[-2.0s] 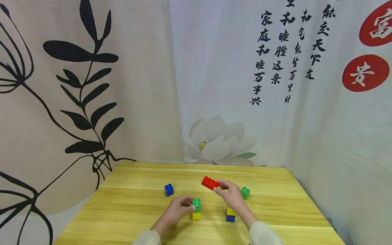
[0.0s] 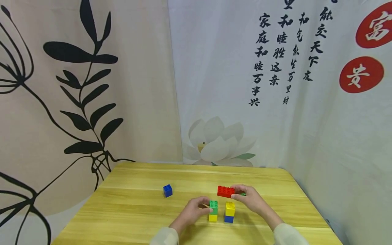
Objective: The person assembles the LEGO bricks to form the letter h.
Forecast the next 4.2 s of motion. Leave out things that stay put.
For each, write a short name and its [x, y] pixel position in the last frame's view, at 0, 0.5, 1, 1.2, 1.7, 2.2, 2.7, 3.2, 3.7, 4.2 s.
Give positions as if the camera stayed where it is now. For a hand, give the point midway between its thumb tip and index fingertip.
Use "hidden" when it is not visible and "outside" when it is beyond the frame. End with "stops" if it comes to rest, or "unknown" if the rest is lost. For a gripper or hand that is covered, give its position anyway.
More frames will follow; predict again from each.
long red LEGO brick: [226, 192] [226, 195] [224, 199] [224, 199] [223, 201] stops
right hand: [227, 191] [226, 195] [224, 197] [224, 198] [224, 200] [224, 200] [224, 201] [223, 201] [224, 201] [226, 206]

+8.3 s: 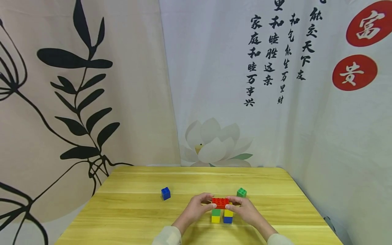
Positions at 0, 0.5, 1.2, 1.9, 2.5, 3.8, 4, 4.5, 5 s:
long red LEGO brick: [220, 203] [220, 203] [216, 202] [204, 201] stops
green-on-yellow LEGO stack: [216, 215] [215, 215] [212, 215] [200, 213] stops
yellow-on-blue LEGO stack: [228, 215] [228, 215] [224, 215] [212, 213] stops
left hand: [212, 200] [213, 202] [209, 201] [197, 200] [194, 200] [190, 198] [188, 197] [180, 194] [173, 189]
right hand: [221, 202] [221, 202] [217, 201] [205, 200] [204, 199] [207, 202] stops

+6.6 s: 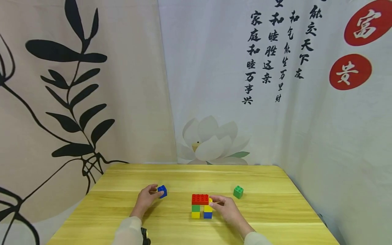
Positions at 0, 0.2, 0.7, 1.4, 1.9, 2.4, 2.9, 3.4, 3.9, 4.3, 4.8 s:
small blue LEGO brick: [162, 191] [162, 191] [162, 191] [164, 189] [169, 186] [175, 184] [182, 185] [188, 187] [194, 189] [196, 192] [196, 193]
left hand: [156, 188] [156, 188] [157, 190] [160, 187] [165, 184] [170, 181] [178, 183] [184, 184] [189, 187] [191, 189] [192, 191]

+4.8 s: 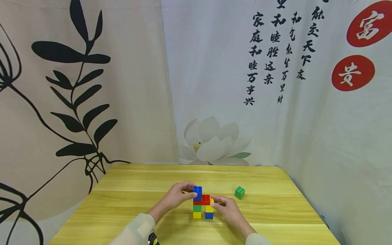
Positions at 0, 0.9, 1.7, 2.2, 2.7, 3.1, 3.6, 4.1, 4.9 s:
right hand: [207, 200] [207, 200] [207, 200] [206, 200] [206, 200] [206, 200] [213, 193] [232, 183] [240, 189]

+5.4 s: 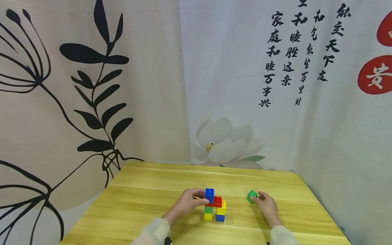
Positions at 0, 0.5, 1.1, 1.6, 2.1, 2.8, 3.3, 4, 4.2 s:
small green LEGO brick: [252, 197] [253, 197] [250, 196] [242, 190] [236, 188] [230, 185] [225, 184] [218, 185] [216, 185]
right hand: [251, 194] [251, 195] [248, 193] [240, 188] [234, 184] [227, 181] [222, 181] [215, 181] [213, 181]

